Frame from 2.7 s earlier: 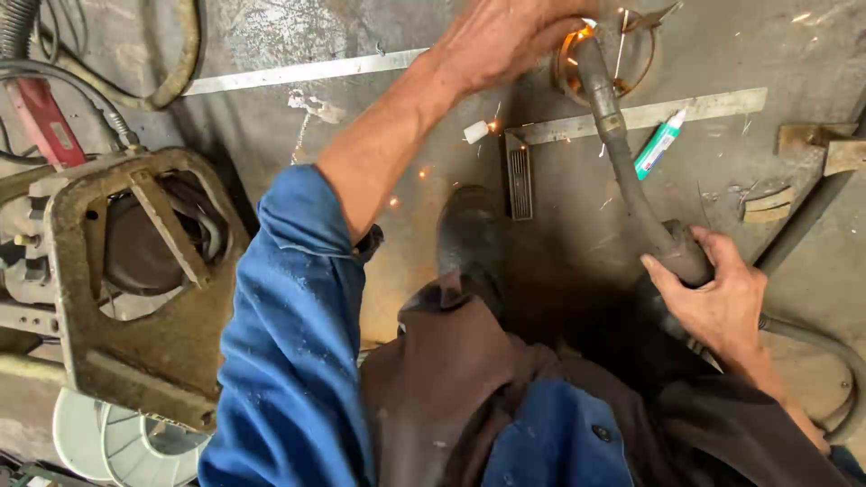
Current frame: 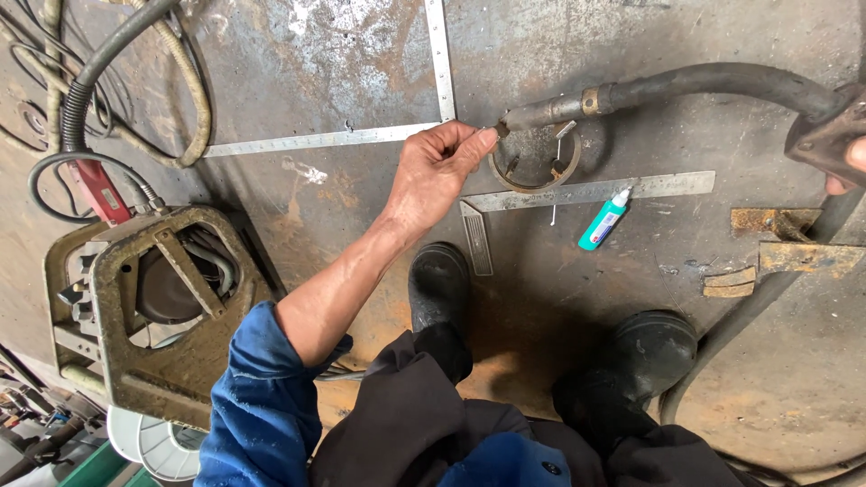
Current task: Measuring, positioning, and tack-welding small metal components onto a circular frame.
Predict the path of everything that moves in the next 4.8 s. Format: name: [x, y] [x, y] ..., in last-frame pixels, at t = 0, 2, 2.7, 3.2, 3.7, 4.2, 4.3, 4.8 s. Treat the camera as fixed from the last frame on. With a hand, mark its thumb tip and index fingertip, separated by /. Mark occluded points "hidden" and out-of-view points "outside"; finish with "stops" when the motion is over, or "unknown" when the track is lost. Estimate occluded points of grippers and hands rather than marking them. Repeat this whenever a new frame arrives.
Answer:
welding torch: hidden outside [854, 274] [747, 378] [610, 263] [608, 226] [599, 214] [640, 246]
small metal tab: [498, 130] [403, 192] stops
left hand: [492, 136]/[490, 156] [480, 172]/[476, 191] [493, 214]/[482, 212] [489, 213]/[478, 216] [506, 253]/[496, 243] [497, 251]/[480, 246] [501, 269]/[492, 258] [522, 282]/[509, 273]

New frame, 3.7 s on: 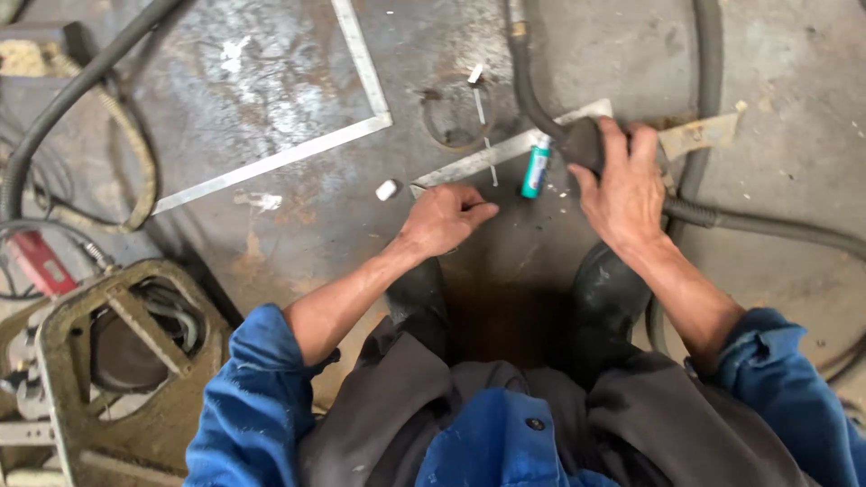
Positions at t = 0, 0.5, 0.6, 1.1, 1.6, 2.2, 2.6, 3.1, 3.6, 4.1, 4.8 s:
welding torch: [582, 143] [569, 131] [562, 145] [616, 151] stops
small metal tab: hidden hidden hidden hidden [748, 212] [532, 210] [517, 199] [502, 199] [494, 158] [477, 152] [480, 154]
left hand: [493, 211]/[481, 210] [484, 214]/[467, 218] [493, 228]/[481, 226] [514, 237]/[501, 237] [528, 232]/[522, 224] [518, 243]/[512, 220] [510, 226]/[495, 217] [498, 215]/[495, 200] [458, 166]/[457, 162] stops
right hand: [574, 170]/[604, 118] [660, 182]/[661, 174] [657, 199]/[643, 161] [687, 171]/[696, 167] [716, 213]/[727, 217] [534, 218]/[526, 200] [524, 211]/[509, 184] [512, 197]/[508, 189] [511, 157]/[507, 149] [498, 157]/[497, 146] [504, 154]/[501, 143]

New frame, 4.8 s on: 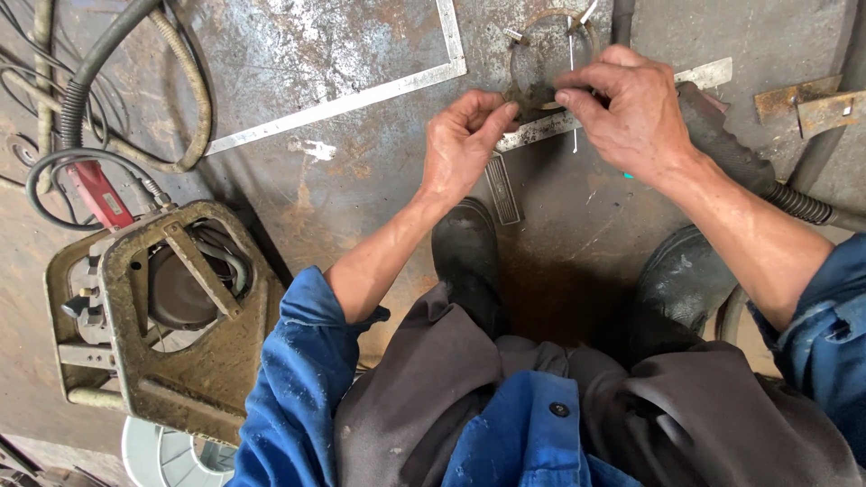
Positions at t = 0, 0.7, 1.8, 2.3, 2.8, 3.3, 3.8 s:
small metal tab: [533, 99] [538, 139] [512, 97] [491, 120] [542, 80] [544, 83] [550, 86]
left hand: [510, 110]/[509, 106] [521, 129]/[523, 127] [510, 105]/[501, 104] [494, 129]/[484, 132] [539, 92]/[527, 91] [544, 96]/[531, 97] [546, 102]/[537, 96]
right hand: [563, 100]/[561, 87] [544, 155]/[552, 145] [565, 97]/[567, 71] [574, 80]/[583, 74] [572, 92]/[575, 81] [573, 93]/[567, 74] [578, 79]/[564, 73]

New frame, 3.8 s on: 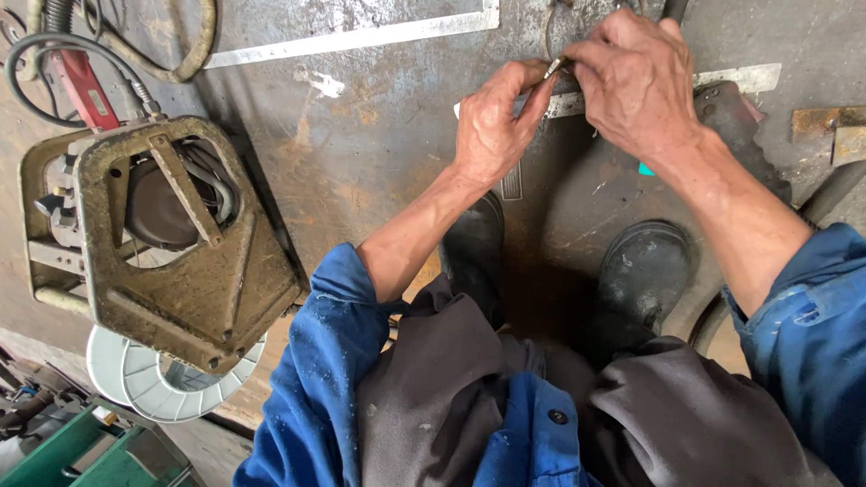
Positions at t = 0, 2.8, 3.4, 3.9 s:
welding torch: [725, 119] [725, 119] [709, 124] [793, 118]

